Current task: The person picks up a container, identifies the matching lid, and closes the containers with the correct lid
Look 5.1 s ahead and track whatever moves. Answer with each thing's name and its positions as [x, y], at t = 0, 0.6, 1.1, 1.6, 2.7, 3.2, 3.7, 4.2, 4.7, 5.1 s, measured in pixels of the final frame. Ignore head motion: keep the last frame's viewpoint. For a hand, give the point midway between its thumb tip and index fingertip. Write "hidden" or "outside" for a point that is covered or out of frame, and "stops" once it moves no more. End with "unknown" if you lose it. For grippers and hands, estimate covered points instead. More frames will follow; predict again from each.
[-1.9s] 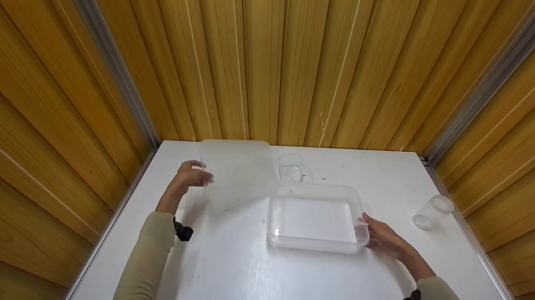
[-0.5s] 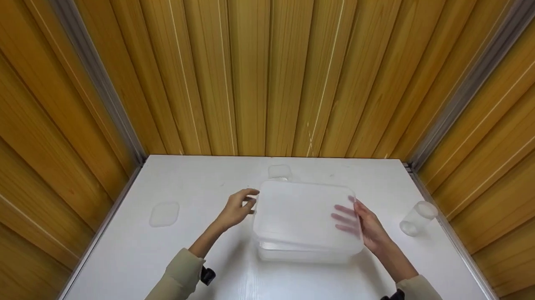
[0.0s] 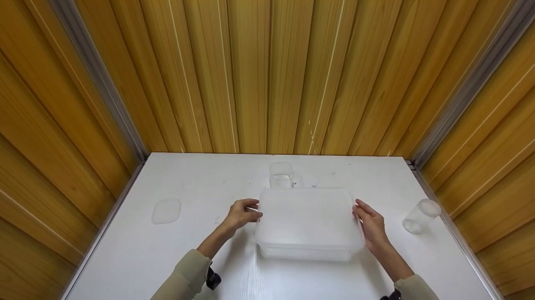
left hand: [265, 212] [266, 211] [266, 211] [265, 211] [265, 216] [265, 218] [265, 217] [263, 221] stops
right hand: [359, 207] [356, 214] [357, 215] [357, 221] [358, 220] [358, 220] [357, 219] [357, 222] stops

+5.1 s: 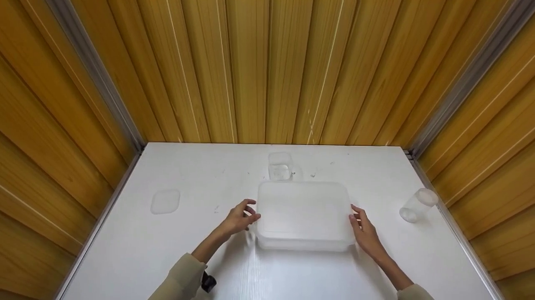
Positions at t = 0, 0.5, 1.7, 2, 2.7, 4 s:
large translucent rectangular lid: [304, 211] [304, 211] [303, 211] [303, 211] [306, 217] [346, 186]
large clear rectangular container: [304, 217] [304, 217] [304, 217] [304, 217] [306, 224] [346, 193]
left hand: [263, 212] [275, 206] [288, 213] [288, 214] [270, 216] [311, 186]
right hand: [356, 213] [346, 207] [332, 212] [331, 211] [357, 226] [395, 201]

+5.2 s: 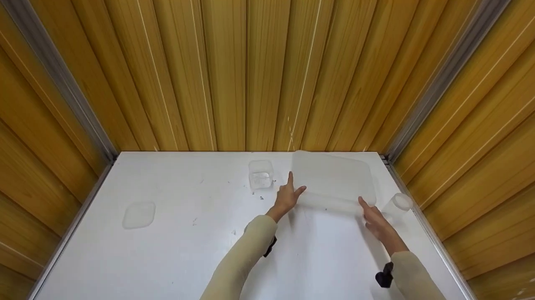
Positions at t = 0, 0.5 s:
right hand: [372, 205] [353, 215]

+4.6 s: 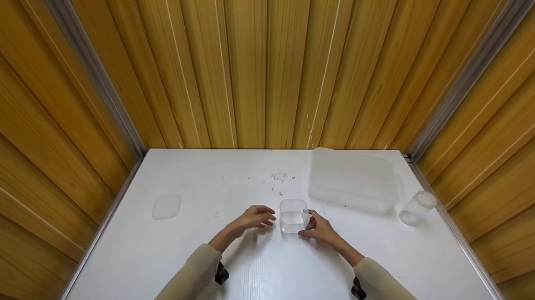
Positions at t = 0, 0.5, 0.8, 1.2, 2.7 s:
left hand: [275, 214] [177, 192] [150, 213] [159, 214] unknown

